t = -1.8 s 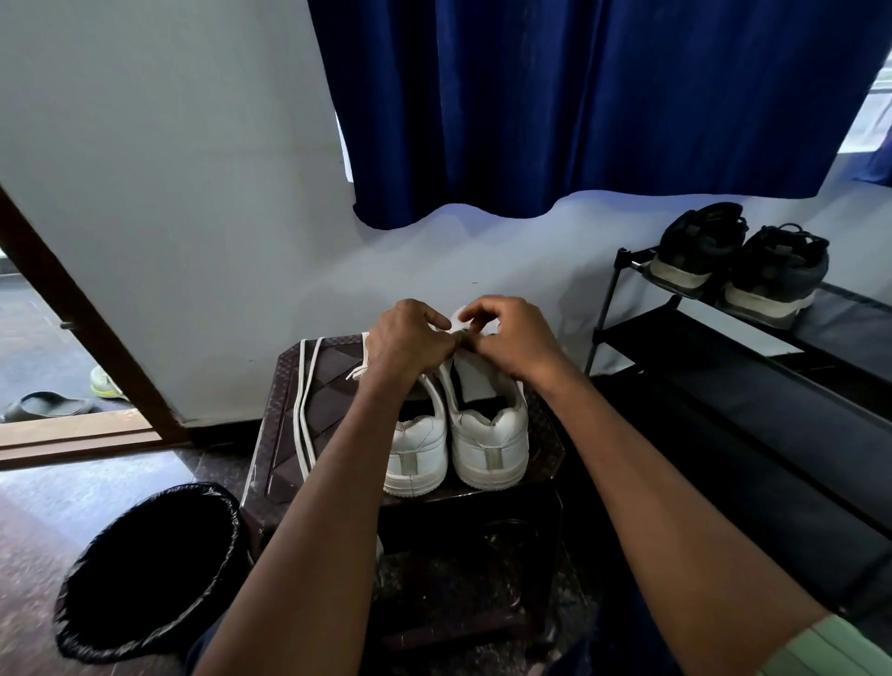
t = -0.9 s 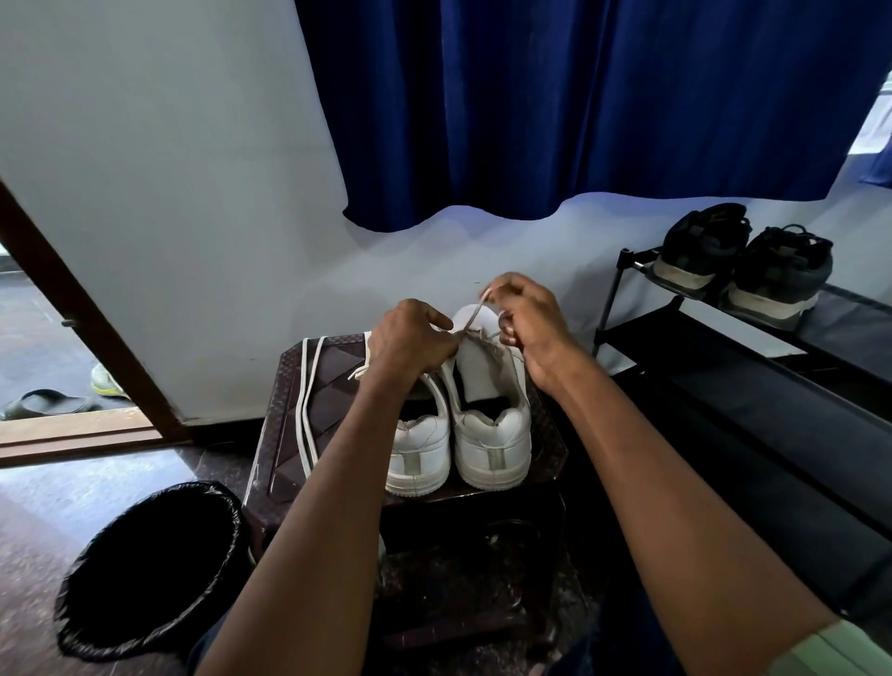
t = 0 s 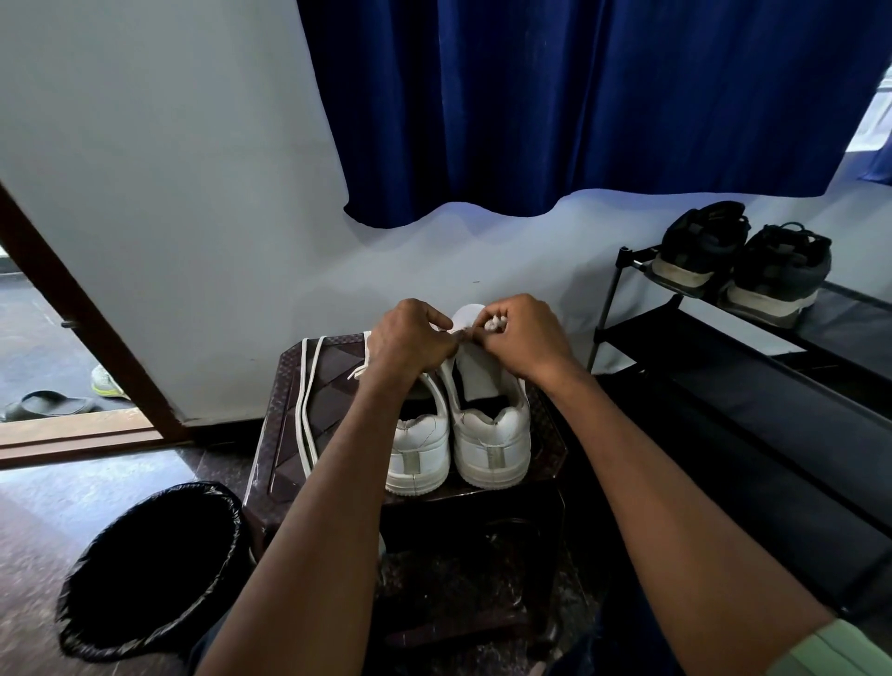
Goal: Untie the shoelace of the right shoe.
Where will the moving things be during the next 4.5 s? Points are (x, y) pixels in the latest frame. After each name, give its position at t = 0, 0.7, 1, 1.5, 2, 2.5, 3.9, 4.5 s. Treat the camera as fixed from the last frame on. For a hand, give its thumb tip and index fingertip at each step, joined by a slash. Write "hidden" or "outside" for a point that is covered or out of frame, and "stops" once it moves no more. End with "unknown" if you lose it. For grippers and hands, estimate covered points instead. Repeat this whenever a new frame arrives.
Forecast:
white shoelace: (471, 330) (480, 332) (500, 336) (499, 336) (490, 319) (478, 316) (464, 305) (472, 310)
left hand: (460, 336)/(452, 325) (455, 341)/(462, 312) (448, 338)/(478, 307) (475, 334)/(474, 330) (470, 286)/(484, 308) (463, 276)/(476, 306) (455, 266)/(461, 274) (463, 302)/(472, 297)
right hand: (465, 330)/(473, 333) (487, 341)/(491, 318) (511, 349)/(504, 329) (523, 346)/(499, 325) (517, 352)/(497, 328) (489, 336)/(484, 335) (472, 339)/(473, 314) (476, 314)/(482, 290)

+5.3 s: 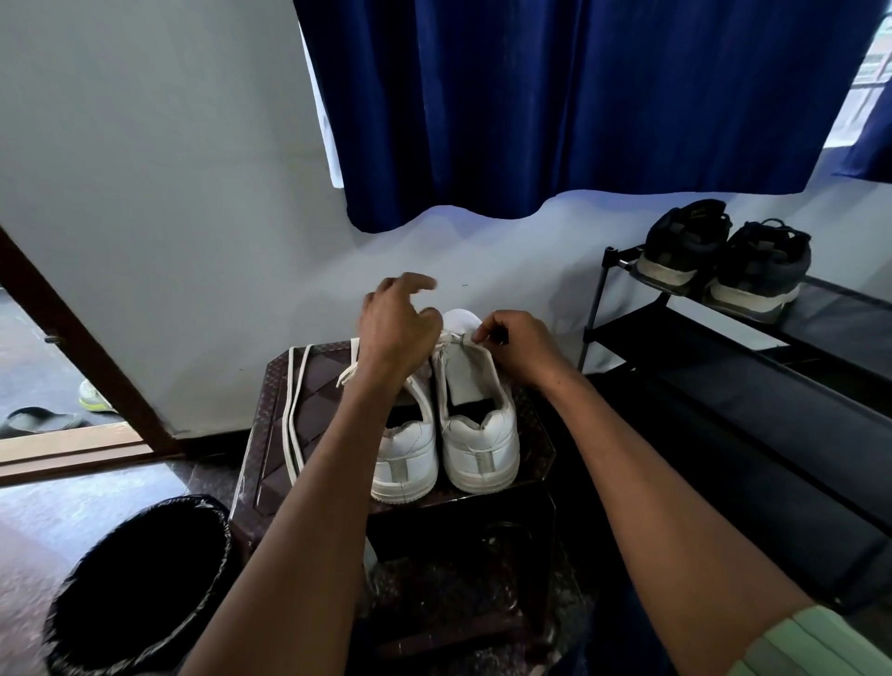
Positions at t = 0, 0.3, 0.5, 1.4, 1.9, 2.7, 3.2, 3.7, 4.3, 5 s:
white shoelace: (457, 339) (463, 337) (464, 338) (468, 332) (493, 337) (469, 331) (476, 334) (470, 334) (479, 331) (508, 293)
left hand: (428, 317)/(435, 281) (439, 311)/(427, 328) (443, 326)/(447, 306) (443, 338)/(429, 340) (441, 336)/(430, 336) (440, 341)/(431, 317) (435, 337)/(429, 321) (436, 335)/(428, 320) (437, 335)/(427, 321) (522, 344)/(501, 349)
right hand: (479, 346)/(477, 345) (480, 344)/(484, 346) (475, 348)/(481, 355) (479, 310)/(491, 322) (517, 288)/(515, 303) (483, 309)/(503, 327) (480, 315)/(507, 331) (470, 329)/(493, 338) (471, 314)/(496, 338) (545, 216)/(548, 258)

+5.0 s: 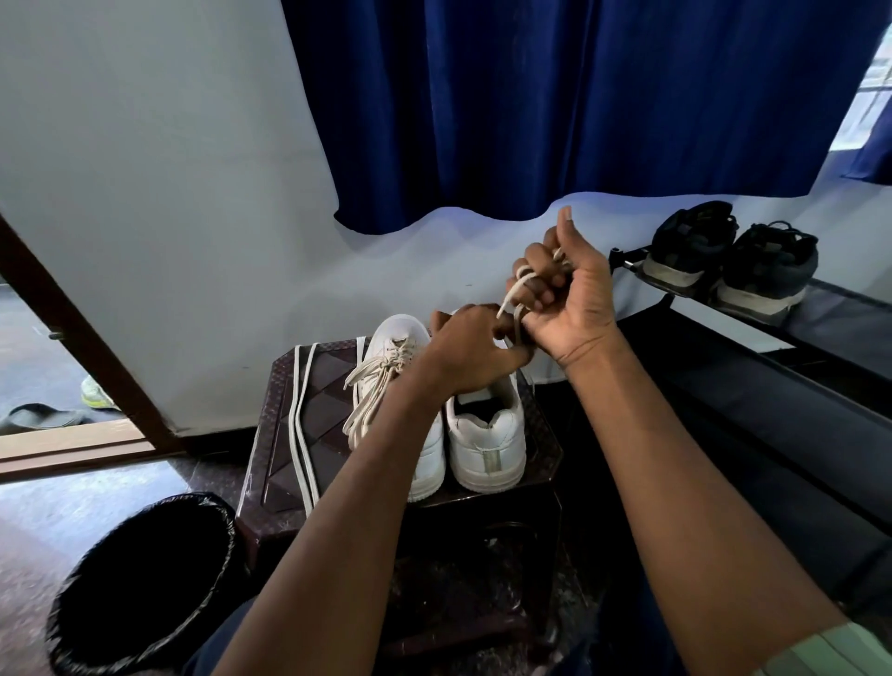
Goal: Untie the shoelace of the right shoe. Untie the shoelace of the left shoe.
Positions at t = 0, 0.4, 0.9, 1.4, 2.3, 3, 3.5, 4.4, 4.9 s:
white shoelace: (517, 293) (500, 303) (526, 290) (518, 351) (500, 313) (485, 335) (467, 334) (491, 358) (491, 358)
white shoelace: (376, 376) (376, 376) (376, 376) (376, 376) (376, 376) (376, 376) (376, 376) (342, 343) (303, 407)
left hand: (530, 343)/(509, 349) (487, 277)/(488, 286) (534, 323)/(522, 303) (509, 302)/(514, 304) (484, 286)/(486, 286) (449, 330)/(462, 332) (439, 328)/(456, 330) (364, 328)/(393, 315) (347, 366)/(355, 359)
right hand: (555, 215)/(558, 258) (498, 263)/(481, 330) (573, 222)/(547, 266) (510, 250)/(485, 294) (502, 259)/(479, 299) (500, 299)/(479, 325) (458, 338)/(475, 341) (404, 313)/(400, 318) (356, 386)/(357, 368)

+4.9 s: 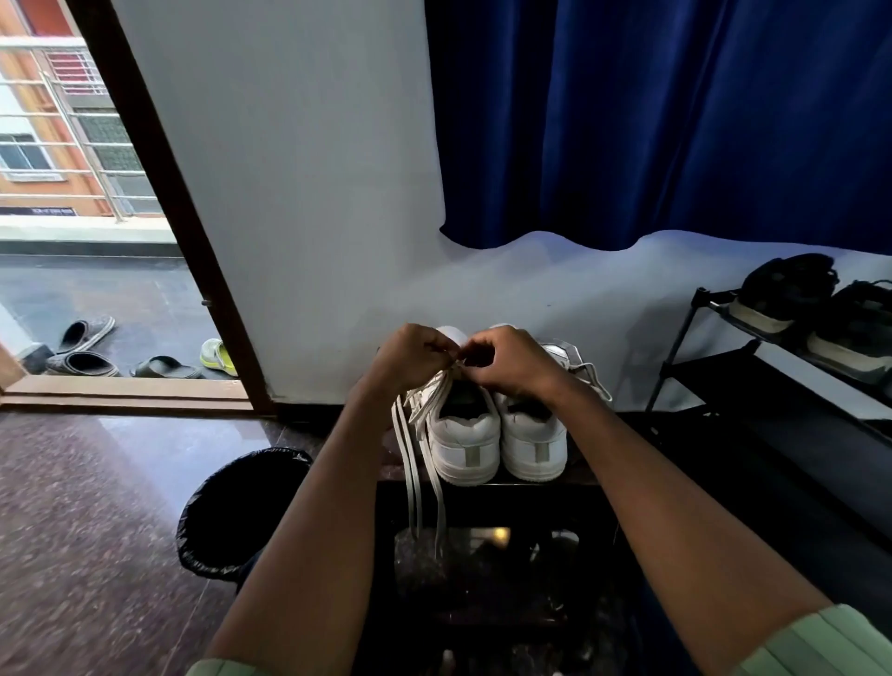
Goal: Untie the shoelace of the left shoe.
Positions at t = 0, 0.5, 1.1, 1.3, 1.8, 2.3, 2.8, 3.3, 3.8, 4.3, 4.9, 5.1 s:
white shoelace: (449, 372) (447, 382) (442, 338) (455, 341) (457, 363) (442, 364) (429, 364) (436, 372) (453, 370) (459, 339) (466, 343) (474, 339)
left hand: (447, 357)/(454, 353) (438, 384)/(441, 387) (453, 363)/(451, 354) (456, 354)/(459, 345) (444, 322)/(456, 330) (412, 342)/(420, 331) (375, 284)/(391, 289) (432, 376)/(420, 357) (450, 364)/(448, 369) (436, 299)/(430, 313) (461, 301)/(427, 311) (478, 335)/(448, 340)
right hand: (457, 373)/(458, 359) (448, 384)/(446, 370) (470, 326)/(470, 324) (498, 309)/(493, 304) (475, 367)/(487, 368) (496, 298)/(497, 319) (522, 268)/(516, 301) (463, 373)/(460, 356) (463, 381)/(463, 370) (465, 325)/(473, 333) (478, 318)/(497, 320) (493, 313)/(501, 308)

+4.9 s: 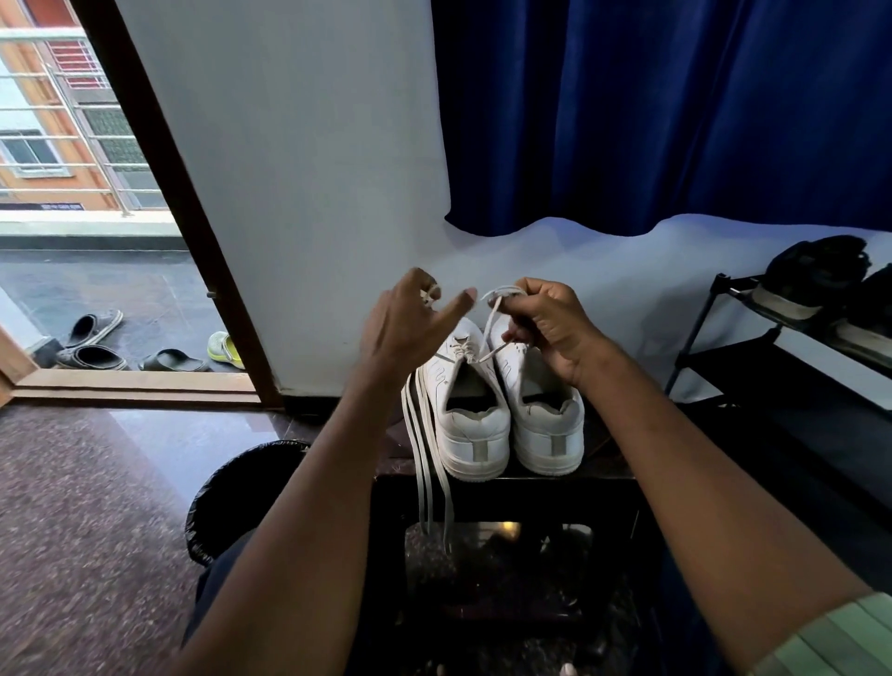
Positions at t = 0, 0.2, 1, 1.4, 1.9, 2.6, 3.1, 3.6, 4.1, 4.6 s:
white shoelace: (485, 328) (490, 323) (463, 348) (467, 354) (479, 350) (473, 353) (471, 347) (475, 353) (476, 354) (442, 353)
left hand: (473, 287)/(437, 299) (491, 323)/(459, 329) (464, 370)/(449, 336) (429, 378)/(435, 381) (471, 356)/(484, 341) (461, 353)/(465, 348) (478, 298)/(479, 327) (469, 353)/(469, 349) (484, 325)/(462, 315) (408, 276)/(430, 300)
right hand: (490, 305)/(511, 307) (506, 300)/(514, 295) (468, 361)/(464, 323) (506, 366)/(484, 350) (500, 359)/(480, 353) (489, 359)/(474, 355) (497, 359)/(477, 354) (490, 359)/(481, 353) (493, 364)/(479, 353) (493, 363)/(474, 350)

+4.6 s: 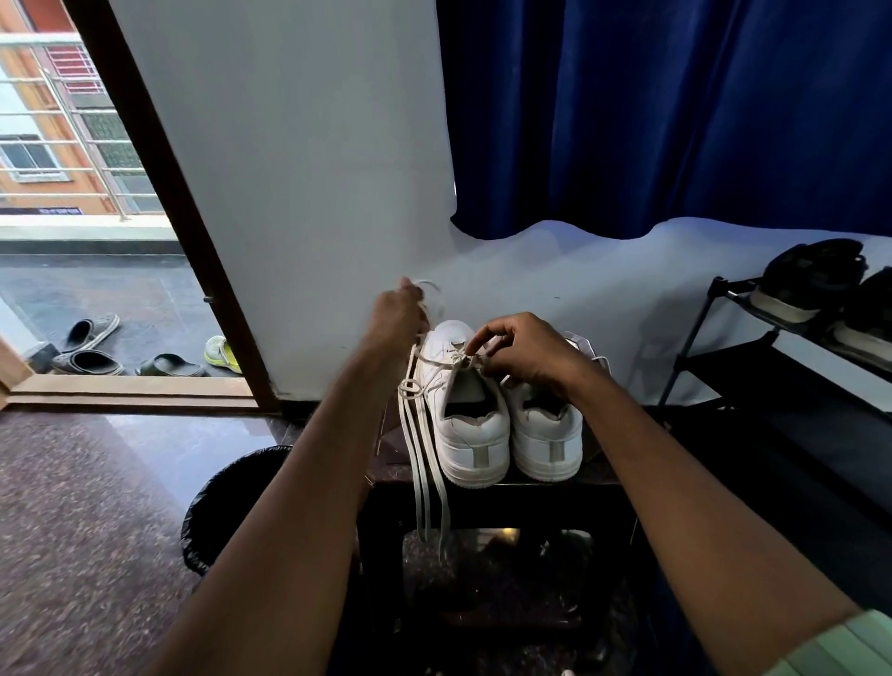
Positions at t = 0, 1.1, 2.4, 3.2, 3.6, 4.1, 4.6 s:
white shoelace: (439, 358) (469, 359) (470, 350) (455, 360) (461, 353) (458, 356) (455, 358)
left hand: (404, 281)/(426, 305) (439, 363)/(441, 367) (443, 366)/(435, 378) (434, 366)/(434, 361) (434, 364)/(435, 360) (437, 370)/(439, 366) (438, 371)/(443, 367)
right hand: (490, 368)/(471, 355) (471, 312)/(489, 322) (482, 342)/(502, 321) (472, 374)/(455, 361) (462, 341)/(475, 351) (458, 363)/(462, 355) (456, 366)/(459, 357)

